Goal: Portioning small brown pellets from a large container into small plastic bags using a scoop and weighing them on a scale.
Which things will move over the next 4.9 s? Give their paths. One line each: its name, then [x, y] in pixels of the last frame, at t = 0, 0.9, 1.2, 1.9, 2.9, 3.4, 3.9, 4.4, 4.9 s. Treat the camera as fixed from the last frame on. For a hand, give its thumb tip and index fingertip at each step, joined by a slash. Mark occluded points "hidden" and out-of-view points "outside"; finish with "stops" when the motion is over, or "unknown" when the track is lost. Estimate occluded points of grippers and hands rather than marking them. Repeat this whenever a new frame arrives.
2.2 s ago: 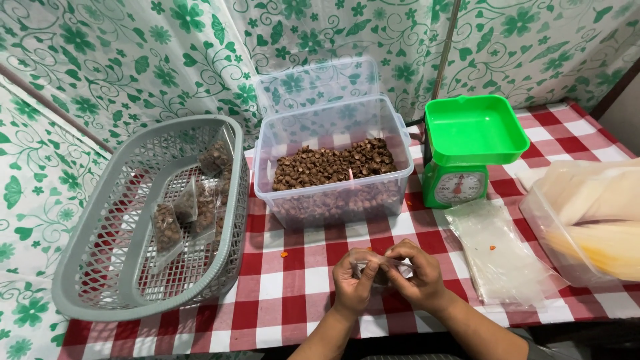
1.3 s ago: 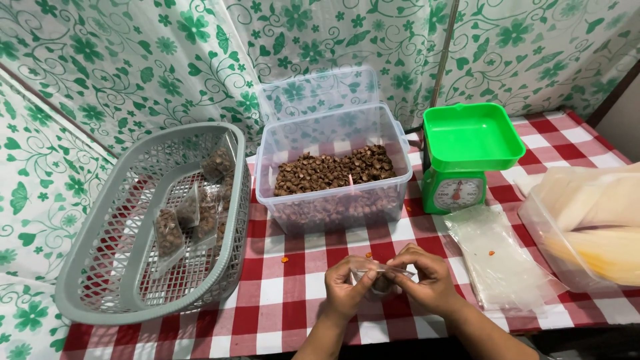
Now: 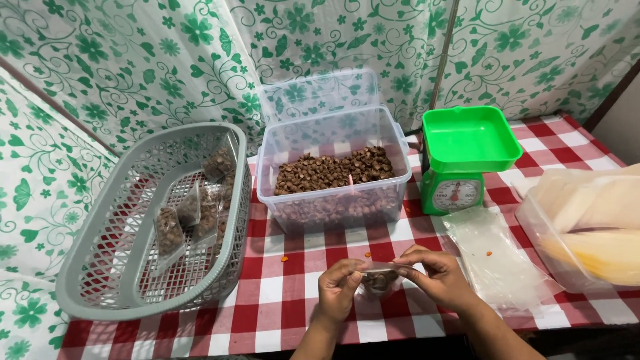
small clear bag of brown pellets: [378, 279] [379, 277] [380, 275] [219, 149] [180, 181] stops
small clear zip bag: hidden hidden hidden hidden [471, 239] [474, 234] [478, 232] [406, 222] [340, 283]
left hand: [359, 273]/[367, 268] [356, 273]/[348, 276] [352, 275]/[348, 276] [239, 314]/[236, 294] [326, 290]/[336, 275] [342, 285]/[354, 270] [339, 283]/[345, 256] [347, 279]/[343, 251] [365, 315]/[327, 247]
right hand: [400, 272]/[394, 263] [396, 272]/[384, 263] [388, 275]/[382, 267] [224, 150]/[229, 126] [455, 276]/[464, 240] [458, 264]/[466, 238] [496, 239]/[484, 223] [426, 242]/[415, 228] [367, 310]/[350, 274]

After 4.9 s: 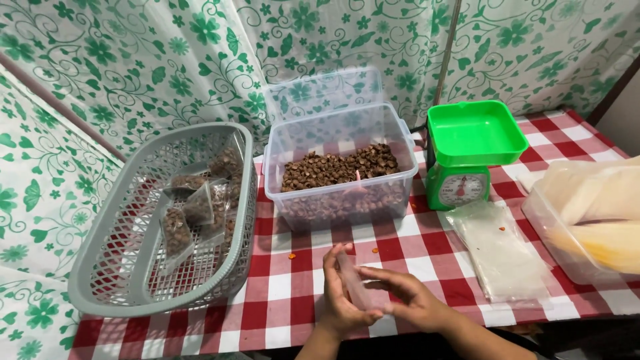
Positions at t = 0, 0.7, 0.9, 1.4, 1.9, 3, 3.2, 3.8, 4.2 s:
small clear zip bag: [353, 281] [375, 286] [369, 282] [380, 241] [335, 272] [380, 282] [377, 282] [366, 271] [372, 270]
left hand: [380, 313]/[339, 246] [411, 332]/[374, 260] [416, 317]/[387, 262] [364, 290]/[325, 247] [314, 266]/[328, 235] [388, 290]/[379, 259] [391, 289]/[377, 261] [375, 272]/[360, 252] [392, 283]/[381, 252]
right hand: [381, 308]/[362, 273] [389, 288]/[376, 275] [388, 290]/[382, 271] [414, 265]/[410, 256] [383, 301]/[363, 305] [393, 279]/[387, 264] [401, 276]/[391, 267] [399, 277]/[395, 273] [384, 290]/[382, 263]

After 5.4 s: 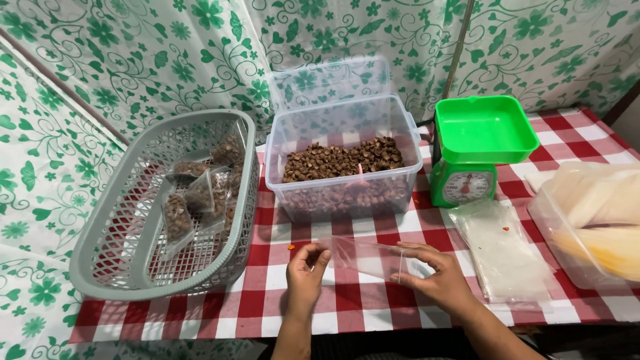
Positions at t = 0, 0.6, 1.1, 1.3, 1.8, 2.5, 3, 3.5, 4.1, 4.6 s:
small clear zip bag: [364, 257] [371, 258] [368, 265] [372, 265] [367, 265] [362, 268] [363, 267] [382, 272] [382, 273] [377, 270]
left hand: [329, 254]/[327, 248] [328, 254]/[329, 261] [322, 263]/[322, 272] [322, 265]/[326, 261] [318, 269]/[319, 269] [314, 272]/[314, 272] [314, 265]/[317, 269] [335, 279]/[331, 262] [332, 272]/[333, 270] [315, 269]/[323, 268]
right hand: [393, 279]/[392, 251] [406, 278]/[403, 243] [403, 287]/[400, 252] [407, 287]/[401, 252] [403, 289]/[398, 251] [399, 288]/[393, 253] [401, 286]/[395, 252] [419, 285]/[413, 259] [418, 287]/[410, 259] [413, 283]/[406, 253]

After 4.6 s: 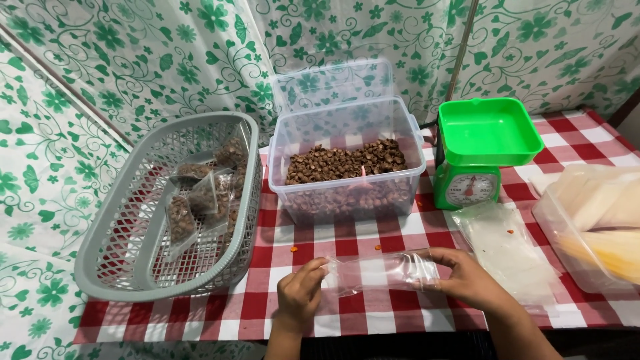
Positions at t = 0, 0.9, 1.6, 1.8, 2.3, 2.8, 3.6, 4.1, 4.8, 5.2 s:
small clear zip bag: [380, 273] [367, 200] [308, 140] [307, 141] [306, 144] [306, 144] [304, 146] [322, 139] [340, 132] [324, 132]
pink plastic scoop: [364, 176] hidden [361, 175] [358, 177] [364, 161] [357, 166] [361, 156] [390, 103] [361, 86] [337, 80]
left hand: [317, 271]/[326, 270] [384, 188]/[360, 171] [331, 144]/[298, 124] [332, 147]/[297, 125] [330, 147]/[294, 129] [327, 149]/[292, 128] [329, 148]/[293, 130] [343, 145]/[315, 119] [360, 140]/[332, 116] [344, 133]/[313, 113]
right hand: [416, 286]/[410, 256] [389, 208]/[380, 187] [353, 184]/[357, 180] [370, 185]/[369, 185] [373, 149]/[373, 151] [360, 161]/[362, 161] [373, 154]/[375, 154] [411, 92]/[414, 104] [369, 67]/[378, 66] [345, 66]/[348, 63]

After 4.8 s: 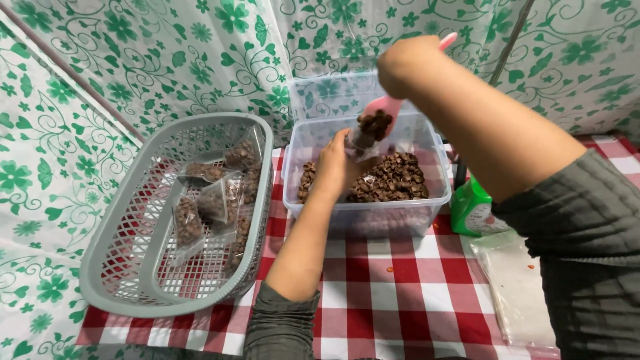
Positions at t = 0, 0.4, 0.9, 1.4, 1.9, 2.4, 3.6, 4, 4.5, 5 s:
small clear zip bag: [361, 150] [345, 149] [325, 160] [323, 160] [328, 158] [365, 149] [334, 150] [312, 141] [364, 229] [480, 193]
pink plastic scoop: [389, 104] [364, 97] [368, 160] [367, 173] [381, 144] [405, 110] [386, 185] [391, 196] stops
left hand: [382, 162]/[353, 132] [366, 153]/[333, 126] [346, 168]/[313, 140] [347, 167]/[314, 140] [352, 167]/[321, 140] [376, 167]/[359, 131] [364, 150]/[329, 120] [342, 135]/[290, 103] [399, 265]/[366, 190] [429, 291]/[371, 205]
right hand: [399, 84]/[408, 83] [374, 83]/[376, 78] [378, 153]/[379, 156] [382, 173]/[371, 176] [400, 138]/[400, 137] [423, 101]/[433, 103] [381, 163]/[385, 166] [367, 173]/[369, 165] [414, 276]/[405, 202] [546, 171]/[543, 162]

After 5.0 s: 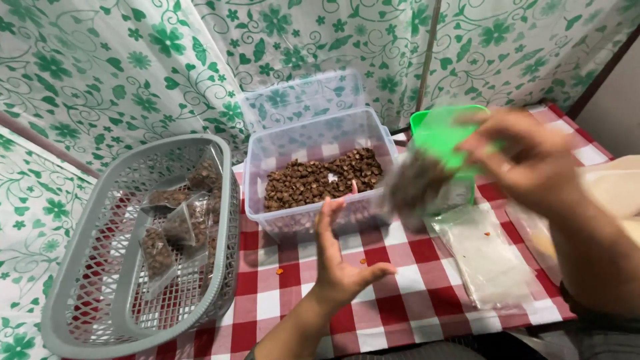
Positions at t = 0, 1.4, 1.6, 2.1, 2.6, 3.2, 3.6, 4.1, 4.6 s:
small clear zip bag: [424, 174] [472, 130] [472, 130] [472, 130] [471, 130] [493, 104] [385, 298] [374, 313] [374, 315]
left hand: [390, 272]/[326, 202] [383, 311]/[381, 310] [379, 305]/[379, 305] [384, 311]/[384, 305] [353, 312]/[355, 316] [341, 313]/[346, 320] [355, 321]/[339, 288] [367, 302]/[368, 298] [365, 302]/[365, 303]
right hand: [471, 144]/[467, 136] [401, 307]/[397, 300] [405, 305]/[400, 298] [399, 312]/[394, 305] [531, 116]/[544, 117] [549, 81]/[556, 88] [400, 277]/[393, 266] [378, 306]/[376, 272] [374, 308]/[376, 284]

